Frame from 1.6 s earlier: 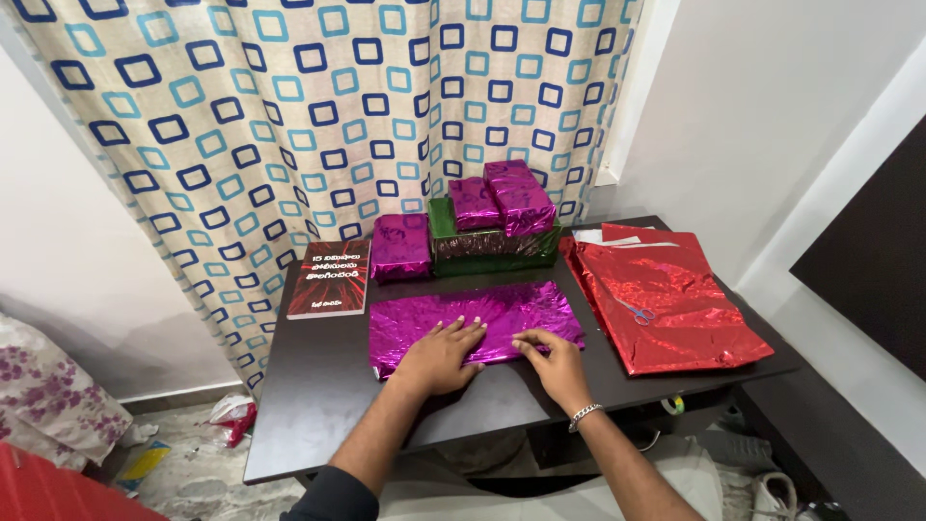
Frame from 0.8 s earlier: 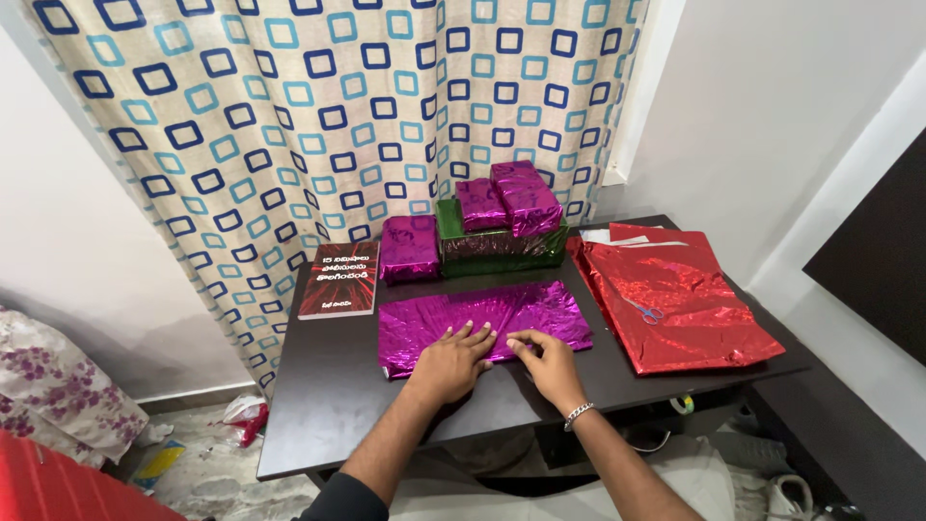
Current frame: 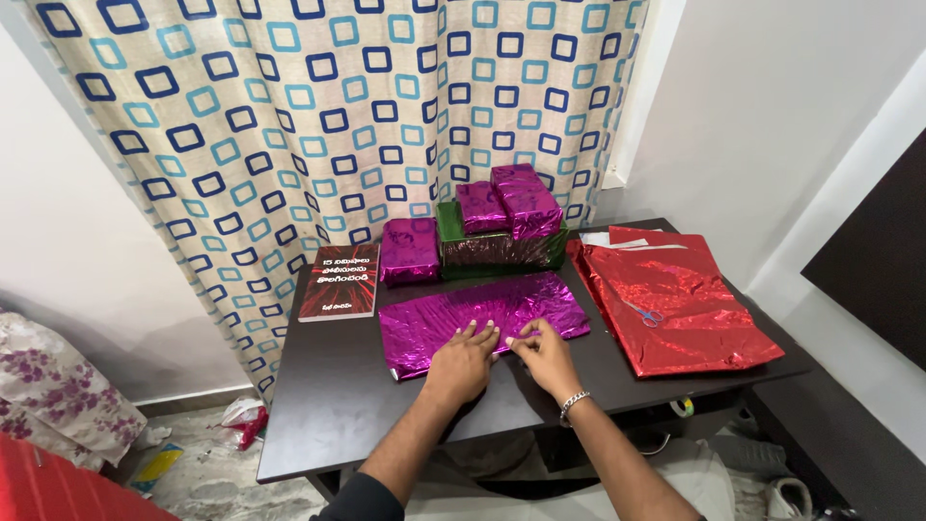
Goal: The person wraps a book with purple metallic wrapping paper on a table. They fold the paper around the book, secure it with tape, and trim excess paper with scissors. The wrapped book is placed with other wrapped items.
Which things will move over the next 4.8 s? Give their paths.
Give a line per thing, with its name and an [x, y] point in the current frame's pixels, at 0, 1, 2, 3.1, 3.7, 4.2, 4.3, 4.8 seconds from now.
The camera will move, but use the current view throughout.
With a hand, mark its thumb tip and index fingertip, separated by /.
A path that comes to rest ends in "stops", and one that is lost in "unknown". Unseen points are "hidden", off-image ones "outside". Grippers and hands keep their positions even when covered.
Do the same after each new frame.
book wrapped in purple metallic paper: [483, 321] [483, 321] [480, 319] [478, 317] [467, 306] [481, 282] [478, 296] [497, 287]
left hand: [497, 357]/[496, 331] [494, 357]/[490, 314] [496, 355]/[499, 311] [489, 350]/[498, 334] [478, 312]/[477, 298] [438, 248]/[440, 247] [435, 255]/[442, 255] [465, 356]/[459, 315]
right hand: [510, 340]/[524, 338] [499, 344]/[515, 342] [510, 348]/[523, 325] [511, 348]/[515, 327] [618, 312]/[620, 301] [536, 330]/[520, 306] [517, 329]/[516, 308] [533, 314]/[535, 292]

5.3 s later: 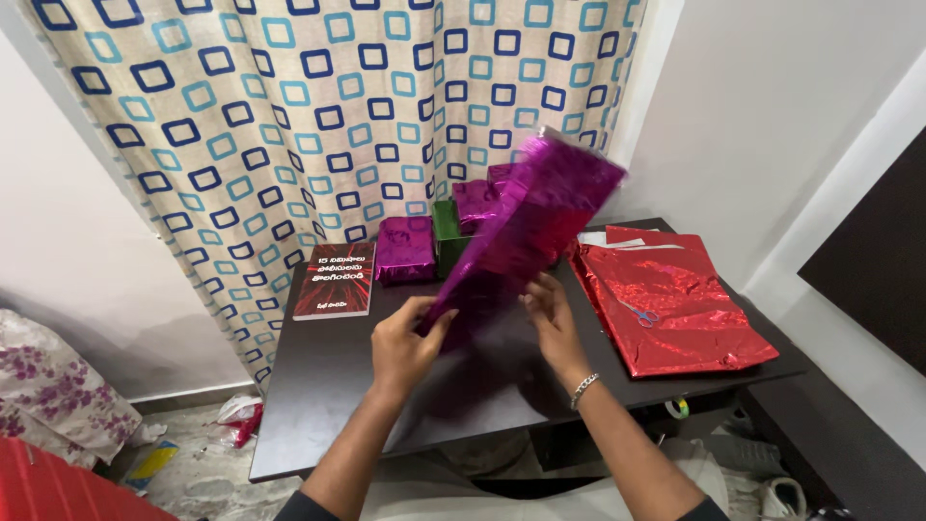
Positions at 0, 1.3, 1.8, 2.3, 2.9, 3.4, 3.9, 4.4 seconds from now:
book wrapped in purple metallic paper: [509, 249] [491, 318] [477, 309] [483, 326] stops
left hand: [452, 315]/[441, 301] [451, 347]/[454, 332] [443, 323]/[434, 304] [451, 370]/[431, 354] [454, 398]/[432, 374] [446, 405]/[448, 370] [442, 410]/[451, 367] [441, 396]/[447, 385]
right hand: [527, 303]/[537, 275] [528, 297]/[526, 277] [509, 325]/[508, 311] [527, 356]/[540, 343] [543, 393]/[555, 366] [545, 391]/[537, 379] [550, 394]/[526, 359] [539, 391]/[534, 375]

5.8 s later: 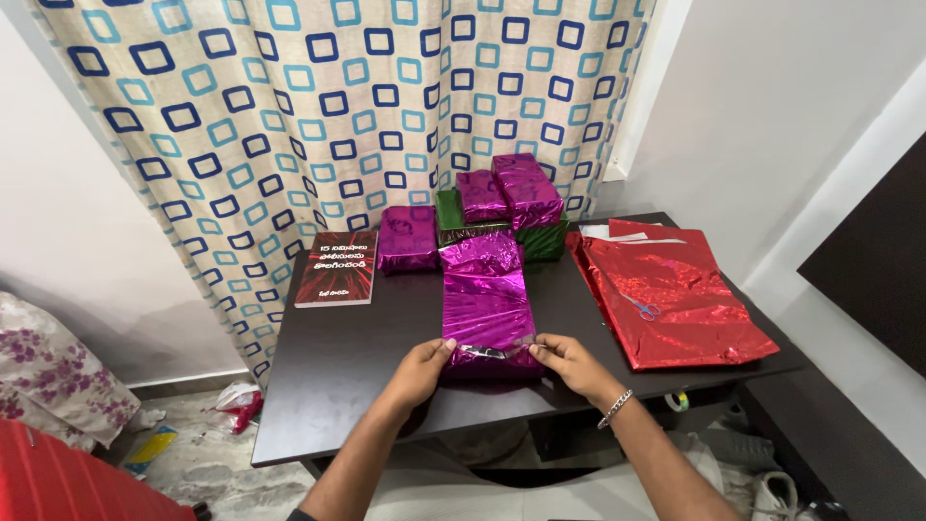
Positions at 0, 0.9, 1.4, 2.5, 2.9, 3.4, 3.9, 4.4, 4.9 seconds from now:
left hand: [451, 342]/[462, 351] [462, 355]/[448, 356] [458, 361]/[448, 342] [455, 341]/[427, 321] [460, 341]/[452, 322] [459, 349]/[456, 357] [457, 361]/[461, 353] [459, 362]/[453, 359] [456, 361]/[454, 357]
right hand: [533, 349]/[525, 353] [535, 344]/[535, 357] [536, 341]/[539, 355] [526, 326]/[532, 330] [532, 325]/[536, 327] [538, 349]/[535, 353] [540, 351]/[531, 355] [534, 363]/[530, 358] [532, 363]/[528, 356]

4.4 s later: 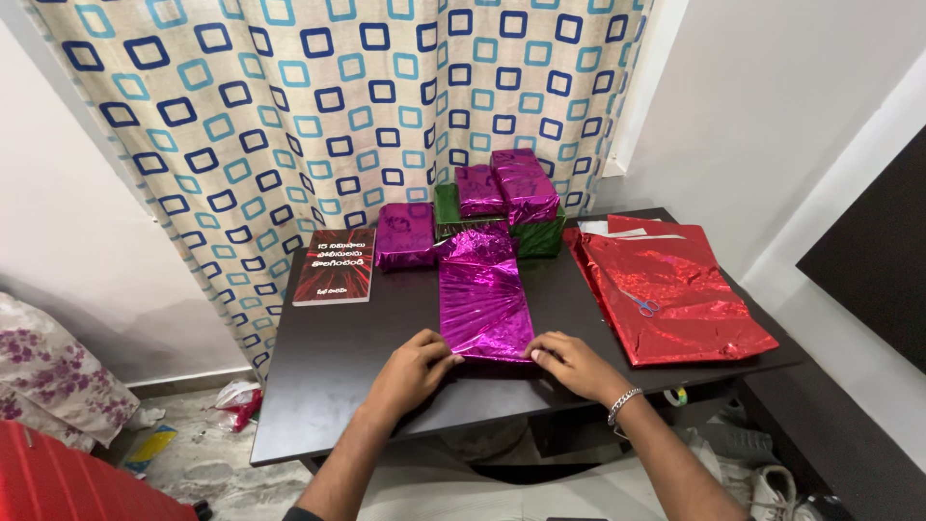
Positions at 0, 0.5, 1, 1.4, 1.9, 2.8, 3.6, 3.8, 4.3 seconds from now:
left hand: [458, 359]/[451, 356] [455, 358]/[453, 354] [455, 352]/[444, 338] [456, 351]/[450, 346] [463, 342]/[451, 339] [458, 339]/[447, 334] [448, 340]/[455, 335] [449, 343]/[455, 342] [452, 345]/[453, 325]
right hand: [533, 360]/[529, 355] [531, 359]/[527, 353] [530, 349]/[527, 347] [531, 348]/[533, 346] [527, 334]/[529, 338] [529, 330]/[528, 331] stops

